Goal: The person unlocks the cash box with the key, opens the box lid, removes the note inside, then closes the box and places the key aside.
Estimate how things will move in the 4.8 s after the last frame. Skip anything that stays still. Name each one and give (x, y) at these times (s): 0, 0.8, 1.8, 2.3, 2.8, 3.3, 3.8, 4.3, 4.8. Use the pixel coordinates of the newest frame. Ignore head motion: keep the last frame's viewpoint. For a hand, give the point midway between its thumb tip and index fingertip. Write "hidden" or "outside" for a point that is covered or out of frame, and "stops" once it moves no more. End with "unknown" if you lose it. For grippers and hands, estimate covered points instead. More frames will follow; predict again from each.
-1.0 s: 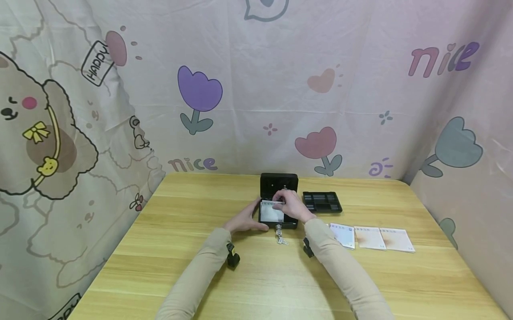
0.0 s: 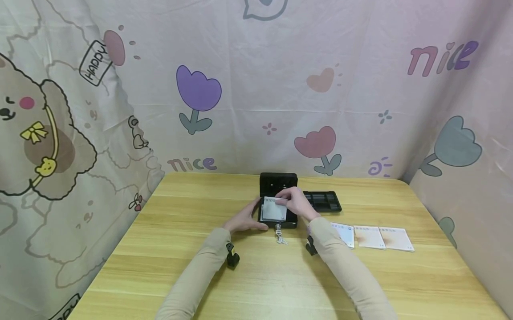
pale green folded banknote: (275, 209) (291, 223) (321, 258) (323, 258) (322, 257) (322, 259) stops
right hand: (271, 202) (289, 215) (321, 253) (322, 252) (321, 252) (321, 251) (318, 250) (316, 245) (312, 236)

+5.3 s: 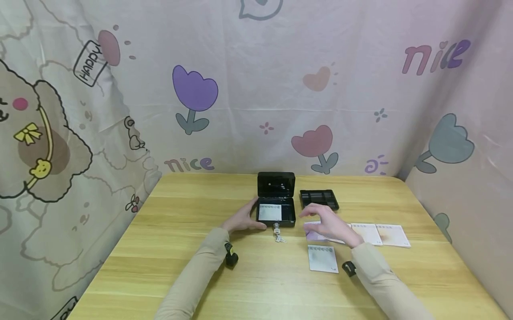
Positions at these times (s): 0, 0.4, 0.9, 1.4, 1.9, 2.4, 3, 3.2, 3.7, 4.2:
right hand: (297, 224) (284, 215) (271, 209) (266, 209) (265, 211) (265, 211) (264, 212) (263, 212) (263, 212) (263, 207)

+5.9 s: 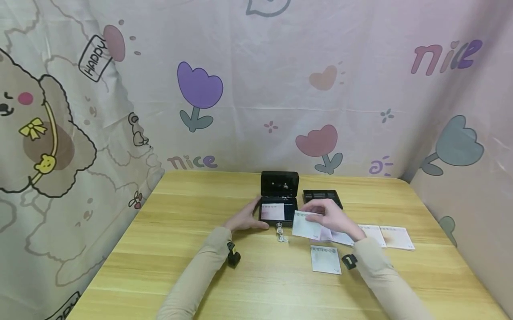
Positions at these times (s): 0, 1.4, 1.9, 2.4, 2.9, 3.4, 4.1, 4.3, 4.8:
pale green folded banknote: (307, 225) (358, 255) (358, 258) (357, 259) (357, 260) (357, 262) (363, 263) stops
right hand: (300, 217) (350, 249) (348, 252) (348, 252) (347, 253) (346, 252) (337, 238) (333, 236) (318, 231)

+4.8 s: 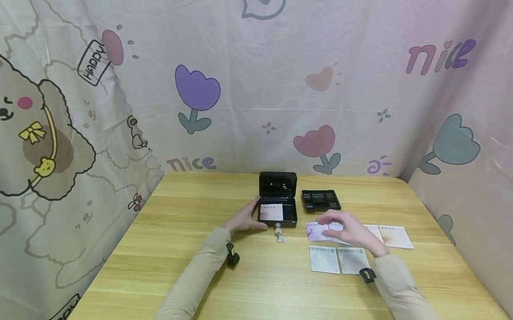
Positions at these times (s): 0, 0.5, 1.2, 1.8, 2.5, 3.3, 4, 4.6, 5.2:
right hand: (316, 231) (297, 223) (274, 211) (266, 209) (264, 211) (264, 212) (263, 212) (264, 208) (265, 204)

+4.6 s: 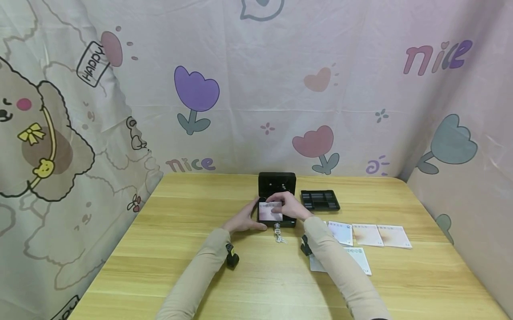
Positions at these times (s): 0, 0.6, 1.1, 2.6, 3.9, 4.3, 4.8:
pink folded banknote: (271, 211) (271, 210) (273, 203) (331, 223) (385, 251) (386, 257) (386, 260)
right hand: (264, 208) (264, 204) (269, 196) (330, 214) (382, 243) (383, 249) (383, 251)

